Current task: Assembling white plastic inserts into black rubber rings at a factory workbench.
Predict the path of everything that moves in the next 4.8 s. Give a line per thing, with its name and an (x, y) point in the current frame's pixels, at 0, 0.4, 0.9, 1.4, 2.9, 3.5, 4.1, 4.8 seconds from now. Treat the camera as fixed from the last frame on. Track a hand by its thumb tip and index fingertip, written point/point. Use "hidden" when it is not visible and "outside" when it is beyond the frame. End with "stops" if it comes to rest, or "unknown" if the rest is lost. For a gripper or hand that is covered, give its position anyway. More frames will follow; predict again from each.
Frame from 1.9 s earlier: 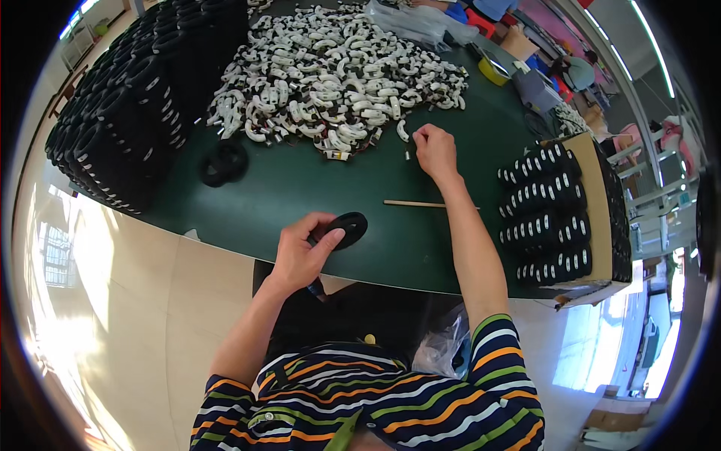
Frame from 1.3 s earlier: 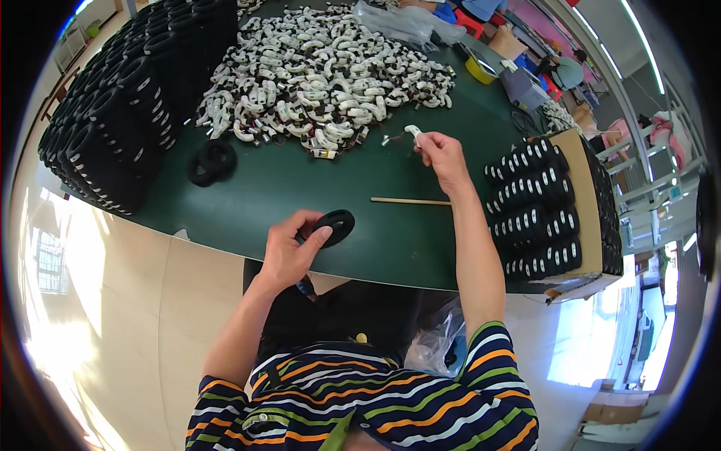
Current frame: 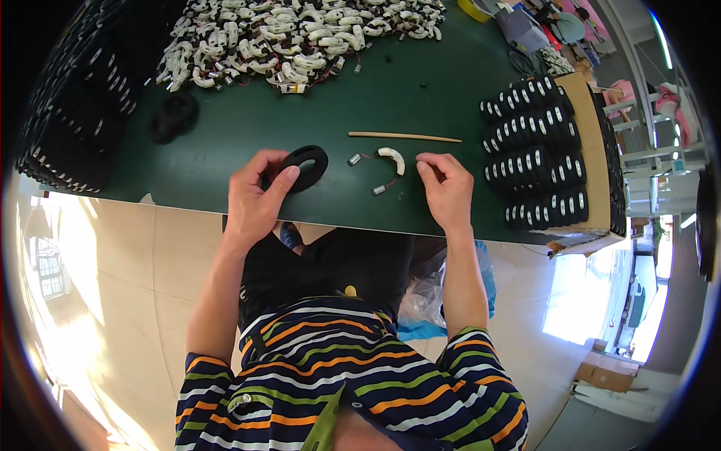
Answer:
black rubber ring: (302, 168) (304, 172) (310, 182) (322, 180) (325, 180) (319, 185) (296, 207) (292, 293)
white curved plastic insert with wires: (394, 157) (383, 163) (355, 191) (351, 190) hidden hidden (322, 214) (319, 294)
thin wooden stick: (406, 136) (406, 136) (406, 136) (406, 136) (406, 136) (406, 136) (410, 158) (367, 279)
left hand: (295, 168)/(290, 159) (298, 178)/(295, 167) (309, 194)/(308, 178) (327, 186)/(330, 169) (331, 188)/(330, 167) (323, 191)/(323, 172) (305, 217)/(308, 213) (306, 302)/(307, 293)
right hand: (419, 167)/(419, 160) (376, 200)/(376, 192) (356, 187)/(362, 179) (356, 181)/(358, 174) (345, 174)/(346, 171) (334, 183)/(329, 185) (382, 149)/(386, 144) (335, 290)/(333, 282)

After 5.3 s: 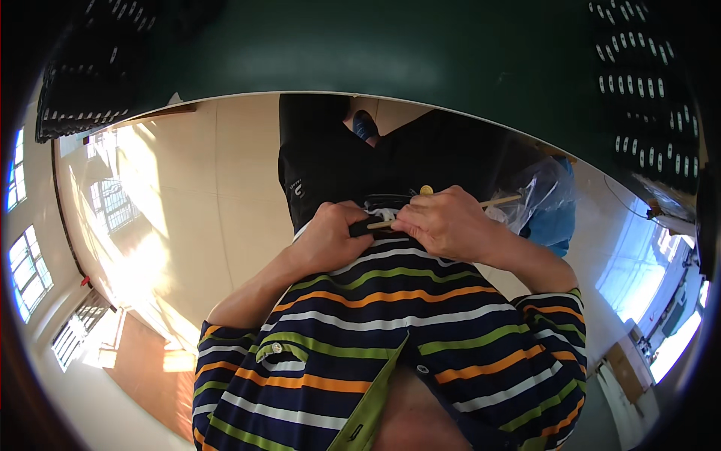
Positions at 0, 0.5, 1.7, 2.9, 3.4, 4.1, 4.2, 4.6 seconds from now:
black rubber ring: (362, 227) (362, 235) (302, 160) (340, 55) (342, 56) (341, 63) (340, 64) (352, 78)
white curved plastic insert with wires: (385, 214) (384, 223) (341, 138) (391, 46) (387, 61) (392, 73) (392, 72) (402, 88)
thin wooden stick: (444, 212) (434, 227) (511, 90) (530, 28) stops
left hand: (363, 238)/(366, 225) (364, 249)/(362, 236) (312, 166)/(315, 153) (331, 42)/(328, 18) (333, 43)/(328, 24) (345, 41)/(341, 32) (343, 42)/(340, 33) (348, 52)/(346, 48)
right hand: (397, 228)/(407, 224) (388, 247)/(399, 241) (465, 81)/(464, 70) (374, 15)/(372, 3) (382, 52)/(384, 47) (383, 60)/(376, 45) (383, 61)/(374, 46) (378, 66)/(374, 46)

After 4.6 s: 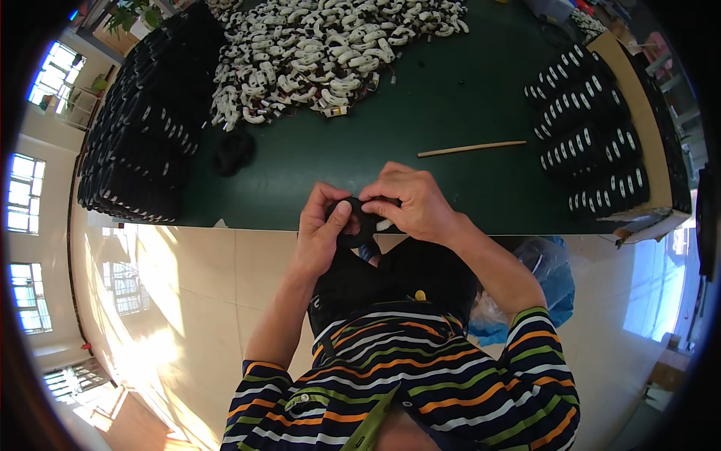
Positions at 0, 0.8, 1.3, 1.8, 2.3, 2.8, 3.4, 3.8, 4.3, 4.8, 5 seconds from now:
black rubber ring: (351, 221) (372, 310) (359, 321) (363, 322) (363, 324) (366, 326) (370, 333) stops
white curved plastic insert with wires: (384, 224) (387, 292) (361, 297) (373, 301) (374, 305) (375, 306) (377, 312) stops
thin wooden stick: (473, 147) (466, 162) (423, 301) (423, 304) (425, 309) (426, 309) (427, 319) (427, 318) (425, 325) stops
left hand: (347, 203)/(345, 198) (374, 309)/(375, 302) (371, 323)/(371, 324) (372, 330)/(375, 319) (371, 333)/(375, 323) (372, 335)/(376, 324) (376, 341)/(371, 333) stops
right hand: (367, 211)/(363, 197) (455, 158)/(458, 156) (400, 310)/(401, 306) (398, 317)/(398, 312) (398, 322)/(402, 317) (397, 323)/(405, 318) (396, 333)/(407, 331) stops

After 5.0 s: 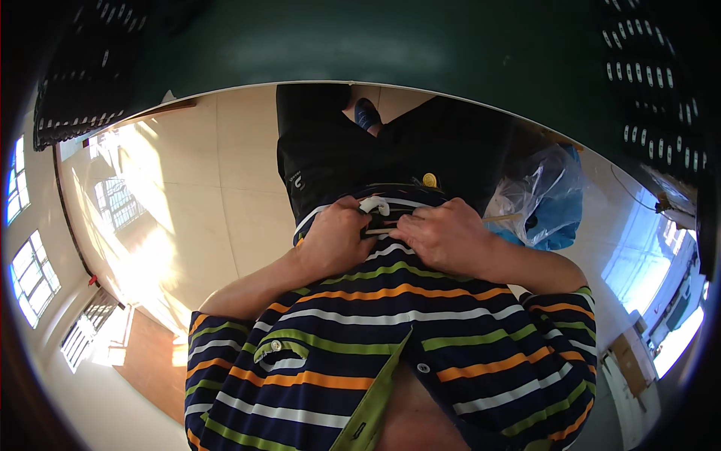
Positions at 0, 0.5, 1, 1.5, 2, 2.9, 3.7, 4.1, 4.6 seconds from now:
black rubber ring: (368, 227) (370, 224) (319, 170) (321, 33) (326, 47) (341, 49) (347, 61) (357, 63) (363, 70)
white curved plastic insert with wires: (375, 204) (377, 206) (322, 132) (365, 27) (356, 19) (376, 25) (365, 41) (367, 42) (385, 49)
thin wooden stick: (443, 225) (441, 220) (493, 109) (505, 17) stops
left hand: (371, 237)/(364, 225) (369, 235)/(364, 226) (333, 180)/(330, 152) (336, 51)/(318, 34) (315, 39)/(307, 11) (346, 27)/(343, 27) (351, 44)/(346, 38) (361, 49)/(346, 39) (370, 53)/(367, 48)
right hand: (398, 236)/(412, 234) (387, 233)/(401, 229) (456, 110)/(456, 100) (433, 18)/(430, 7) (363, 19)/(365, 11) (383, 38)/(383, 22) (380, 54)/(374, 33) (376, 51)/(368, 33) (390, 28)/(406, 54)

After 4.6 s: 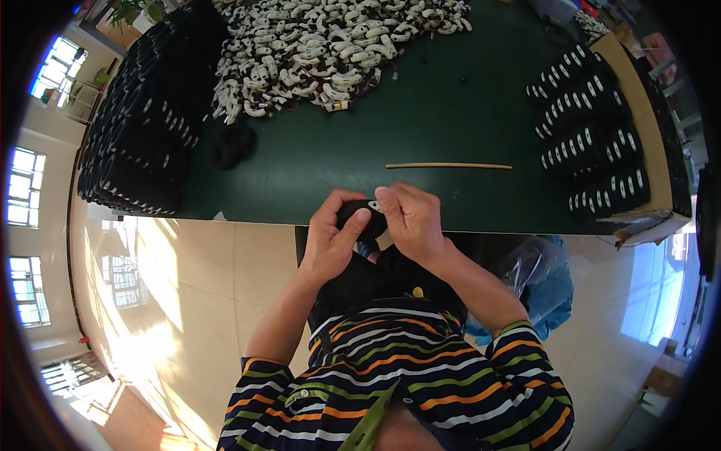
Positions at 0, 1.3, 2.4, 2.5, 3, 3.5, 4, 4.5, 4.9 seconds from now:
black rubber ring: (362, 220) (379, 232) (386, 238) (387, 240) (393, 244) (396, 247) (380, 238) (379, 255) (386, 275)
white curved plastic insert with wires: (374, 205) (385, 221) (394, 222) (392, 223) (396, 231) (399, 238) (383, 223) (374, 246) (381, 267)
left hand: (365, 209)/(363, 203) (369, 203)/(365, 221) (365, 201)/(381, 220) (369, 204)/(377, 223) (384, 210)/(388, 233) (387, 218)/(386, 239) (352, 209)/(373, 231) (374, 257)/(378, 237) (381, 276)/(382, 261)
right hand: (376, 192)/(387, 206) (387, 198)/(392, 223) (403, 195)/(402, 225) (399, 196)/(400, 230) (399, 212)/(406, 233) (394, 217)/(401, 239) (394, 210)/(386, 224) (387, 253)/(382, 244) (399, 242)/(375, 252)

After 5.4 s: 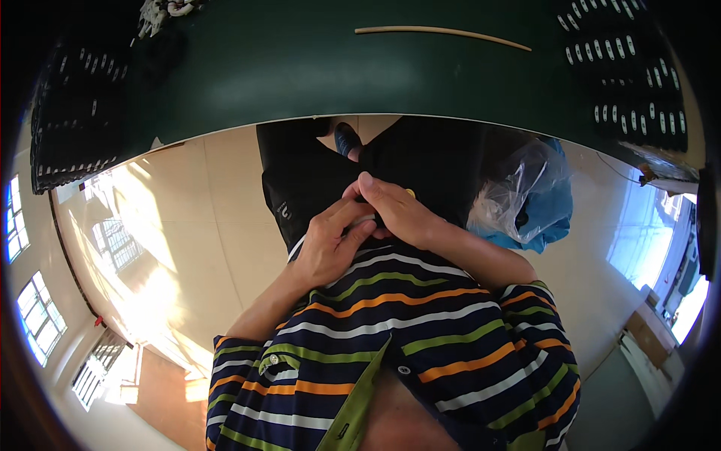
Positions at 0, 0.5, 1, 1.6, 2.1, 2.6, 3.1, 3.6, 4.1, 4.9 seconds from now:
black rubber ring: (372, 224) (380, 237) (380, 235) (375, 239) (383, 240) (385, 238) (387, 238) (385, 237) stops
white curved plastic insert with wires: (364, 219) (365, 234) (362, 235) (360, 236) hidden hidden hidden hidden hidden hidden
left hand: (370, 225)/(373, 213) (370, 237)/(374, 225) (367, 236)/(372, 228) (370, 236)/(368, 231) (374, 239)/(373, 220) (375, 241)/(376, 240) (376, 243)/(375, 235) (377, 247)/(375, 244) (377, 245)/(367, 234) (376, 234)/(371, 230)
right hand: (363, 175)/(348, 204) (383, 193)/(373, 215) (388, 196)/(382, 212) (368, 218)/(379, 208) (378, 211)/(386, 207) (380, 207)/(391, 207) (382, 204)/(396, 203) (382, 206)/(401, 207) (381, 206)/(399, 210) (377, 203)/(373, 195)

